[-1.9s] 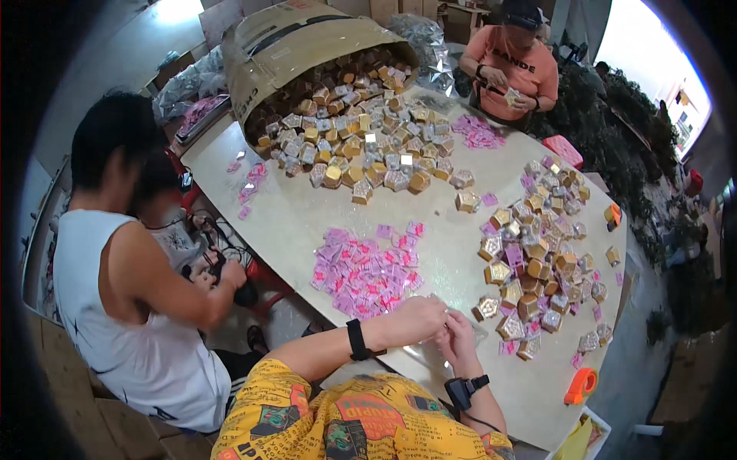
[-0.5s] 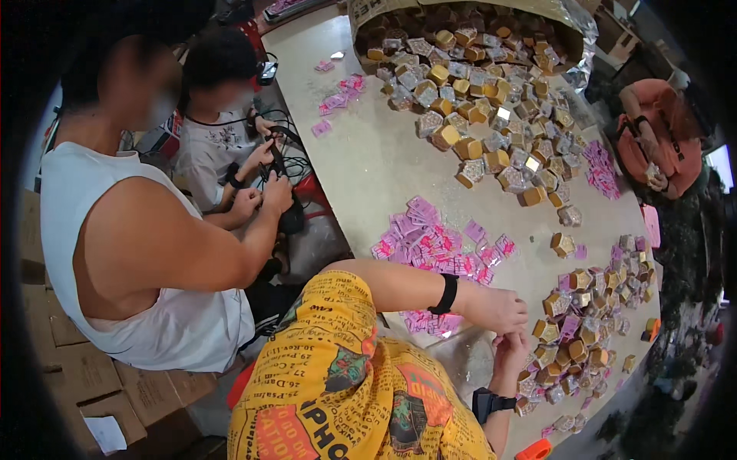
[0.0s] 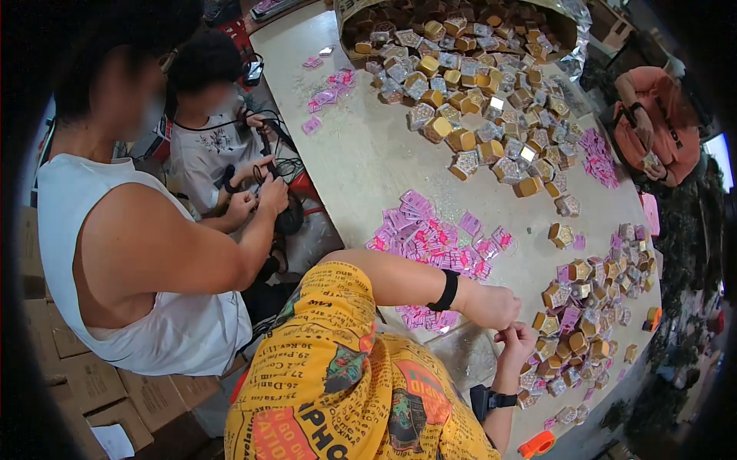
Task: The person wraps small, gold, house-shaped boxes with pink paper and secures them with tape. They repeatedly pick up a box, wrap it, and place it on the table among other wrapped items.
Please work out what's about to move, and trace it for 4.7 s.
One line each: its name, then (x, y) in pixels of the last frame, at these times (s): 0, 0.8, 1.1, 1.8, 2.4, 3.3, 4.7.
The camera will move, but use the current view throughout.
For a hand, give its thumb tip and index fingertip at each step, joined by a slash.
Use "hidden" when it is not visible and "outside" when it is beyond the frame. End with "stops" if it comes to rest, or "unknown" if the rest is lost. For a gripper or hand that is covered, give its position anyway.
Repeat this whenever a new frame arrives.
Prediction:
gold pentagonal box: (464, 166) (464, 166) (464, 166) (464, 166) (464, 166) (488, 207) (503, 320)
left hand: (494, 323)/(494, 315) (493, 318)/(490, 321) (500, 317)/(495, 314) (497, 316)/(495, 319) (500, 305)/(491, 308) (480, 206)/(487, 199) (478, 315)/(517, 293)
right hand: (509, 324)/(506, 324) (501, 328)/(503, 319) (506, 326)/(508, 323) (505, 320)/(506, 315) (505, 316)/(507, 315) (513, 301)/(515, 302) (515, 333)/(521, 335)

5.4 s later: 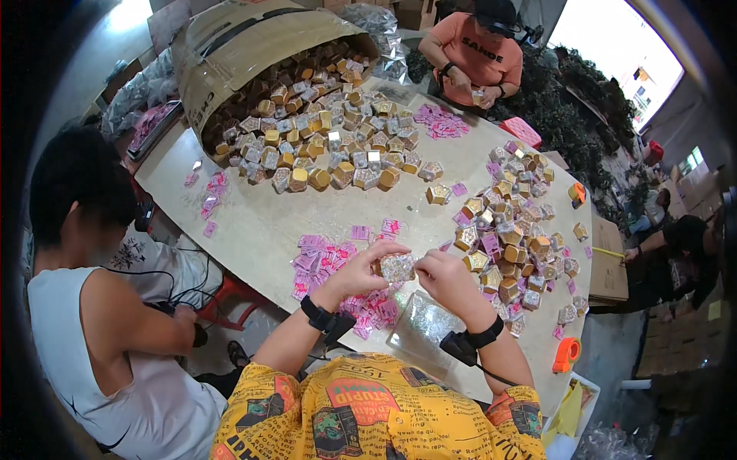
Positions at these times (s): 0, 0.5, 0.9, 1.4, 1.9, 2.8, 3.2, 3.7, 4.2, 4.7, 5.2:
gold pentagonal box: (396, 268) (403, 291) (507, 232) hidden hidden hidden hidden hidden hidden hidden hidden
pink paper tag: hidden hidden hidden hidden (375, 276) (402, 281) (395, 286) (414, 302) (401, 284) (388, 268) (377, 252)
left hand: (389, 286)/(407, 252) (391, 308)/(409, 276) (383, 292)/(390, 273) (370, 284)/(371, 279) (361, 278)/(362, 276) (390, 282)/(391, 283) (388, 290)/(386, 287) (410, 308)/(407, 306) (402, 317)/(402, 309) (401, 291)/(397, 288) (368, 257)/(367, 262)
right hand: (418, 274)/(423, 269) (419, 294)/(419, 288) (502, 251)/(504, 242) (413, 333)/(412, 326) (419, 330)/(420, 329) (433, 301)/(430, 300) (421, 293)/(418, 290) (423, 296)/(417, 293) (409, 304)/(409, 309) (411, 288)/(411, 292) (383, 267)/(378, 263)

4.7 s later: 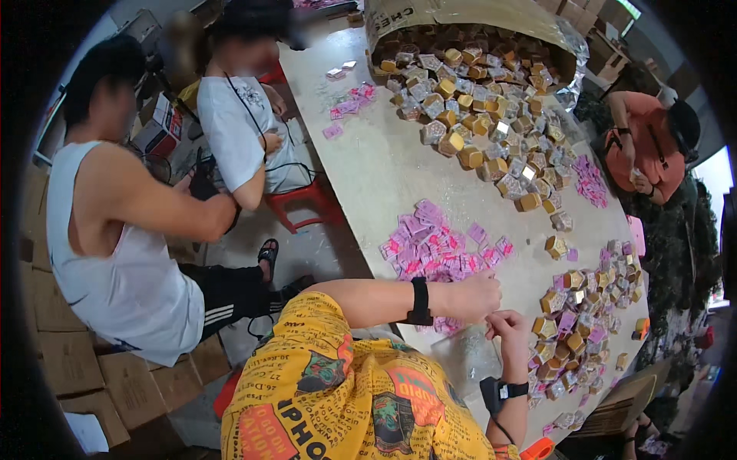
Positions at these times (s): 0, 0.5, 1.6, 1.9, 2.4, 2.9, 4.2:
gold pentagonal box: hidden hidden (520, 104) (543, 161) (520, 192) (518, 182) (595, 303)
pink paper tag: (486, 285) (484, 263) hidden hidden hidden hidden hidden
left hand: (483, 314)/(482, 308) (473, 260)/(468, 264) (450, 202)/(462, 208) (452, 209)/(463, 216) (451, 215)/(461, 220) (452, 215)/(462, 223) (469, 246)/(475, 253)
right hand: (492, 316)/(489, 319) (483, 281)/(482, 274) (481, 240)/(483, 235) (477, 249)/(479, 245) (472, 256)/(475, 254) (474, 255)/(476, 253) (480, 286)/(480, 286)

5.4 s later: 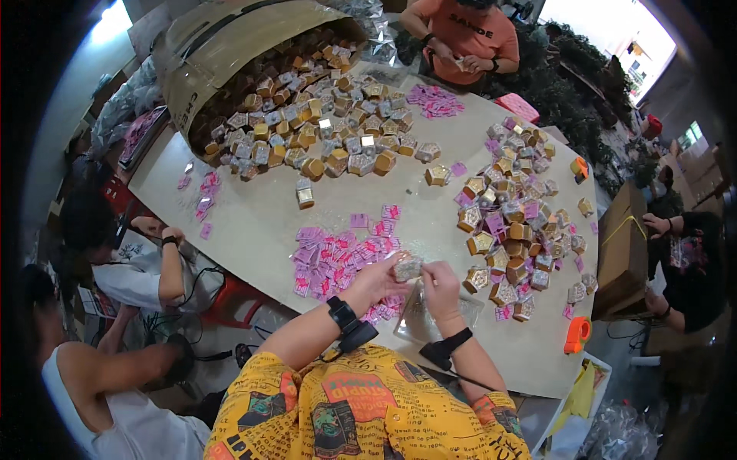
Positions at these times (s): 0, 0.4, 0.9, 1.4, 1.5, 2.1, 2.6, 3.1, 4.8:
gold pentagonal box: (407, 268) (474, 280) (539, 343) stops
pink paper tag: hidden hidden (384, 266) (391, 277) (391, 279) (405, 295) (415, 297) (403, 288) (400, 291)
left hand: (396, 255)/(405, 261) (382, 292)/(381, 272) (394, 300)/(394, 288) (394, 292)/(388, 275) (393, 294)/(388, 277) (400, 306)/(402, 285) (411, 308)/(414, 288) (408, 286)/(402, 285) (391, 298)/(390, 300)
right hand: (430, 270)/(429, 266) (471, 287)/(473, 276) (426, 312)/(425, 308) (435, 304)/(436, 296) (434, 305)/(436, 297) (440, 302)/(441, 294) (431, 294)/(432, 287) (425, 289)/(423, 280) (408, 305)/(408, 299)

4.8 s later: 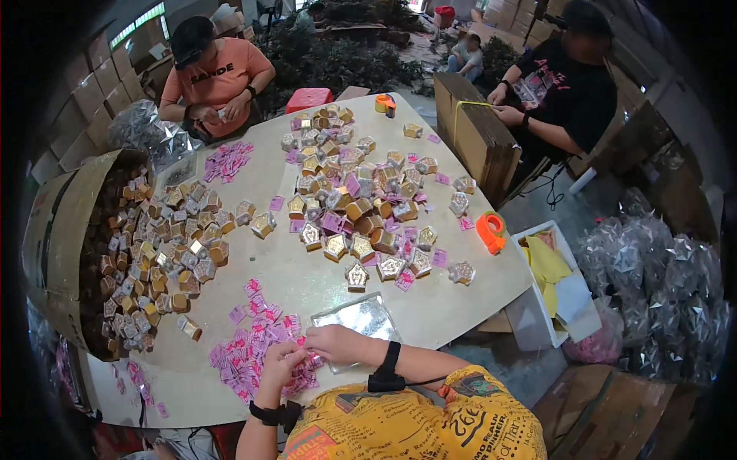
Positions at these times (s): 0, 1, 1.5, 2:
gold pentagonal box: (190, 328) (190, 328) (185, 327) (222, 309)
left hand: (302, 355)/(304, 357) (283, 322)/(281, 330) (199, 328)/(185, 330) (225, 319)/(230, 315)
right hand: (313, 353)/(310, 348) (319, 338)/(319, 335) (315, 337)/(318, 334) (306, 325)/(306, 321)

